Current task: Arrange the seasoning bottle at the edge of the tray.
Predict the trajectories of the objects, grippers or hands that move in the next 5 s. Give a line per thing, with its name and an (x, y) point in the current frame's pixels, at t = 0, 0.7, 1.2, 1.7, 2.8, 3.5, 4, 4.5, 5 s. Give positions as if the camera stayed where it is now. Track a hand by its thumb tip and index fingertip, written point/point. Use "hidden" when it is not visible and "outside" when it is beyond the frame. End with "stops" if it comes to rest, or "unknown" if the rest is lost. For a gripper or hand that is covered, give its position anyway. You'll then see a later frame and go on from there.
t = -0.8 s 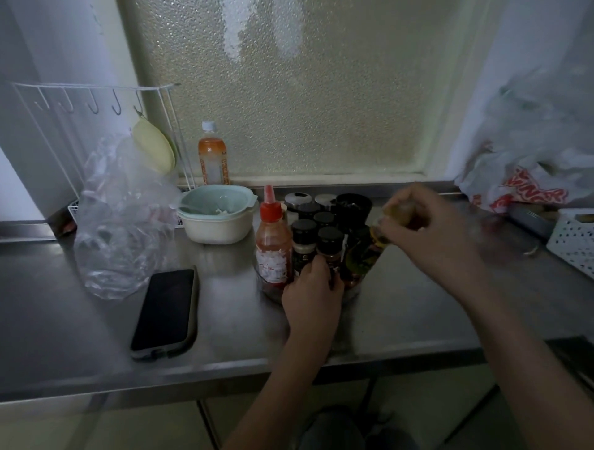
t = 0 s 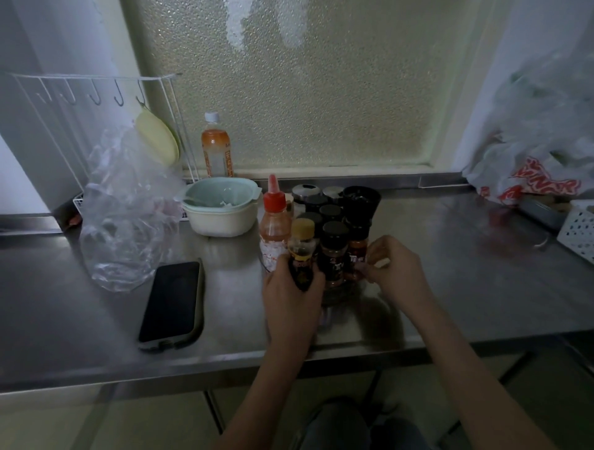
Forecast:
dark seasoning bottle with yellow cap: (302, 260) (283, 258) (286, 257) (290, 258) (294, 257) (291, 258) (304, 255) (303, 248) (299, 216)
round tray of seasoning bottles: (327, 262) (319, 261) (319, 262) (319, 263) (316, 261) (316, 261) (319, 258) (319, 253) (313, 220)
left hand: (318, 267)/(307, 266) (302, 263)/(295, 259) (304, 264)/(297, 260) (308, 264)/(300, 261) (295, 268)/(291, 268) (290, 268)/(286, 267) (319, 271)/(312, 281) (311, 262)/(307, 269) (309, 240)/(306, 237)
right hand: (354, 268)/(369, 259) (325, 266)/(341, 279) (328, 266)/(338, 274) (344, 259)/(358, 260) (331, 261)/(351, 258) (327, 266)/(343, 267) (330, 276)/(341, 282) (322, 273)/(333, 279) (313, 238)/(324, 241)

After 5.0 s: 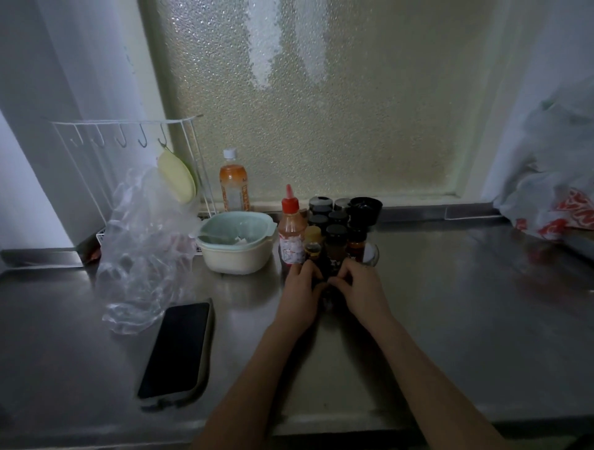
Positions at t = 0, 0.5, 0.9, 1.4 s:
dark seasoning bottle with yellow cap: (314, 255) (309, 233) stops
round tray of seasoning bottles: (329, 259) (319, 234) stops
left hand: (325, 281)/(321, 278) (317, 255)/(313, 252) (307, 252)/(287, 233) (306, 247)/(283, 225)
right hand: (329, 279)/(341, 283) (324, 254)/(334, 255) stops

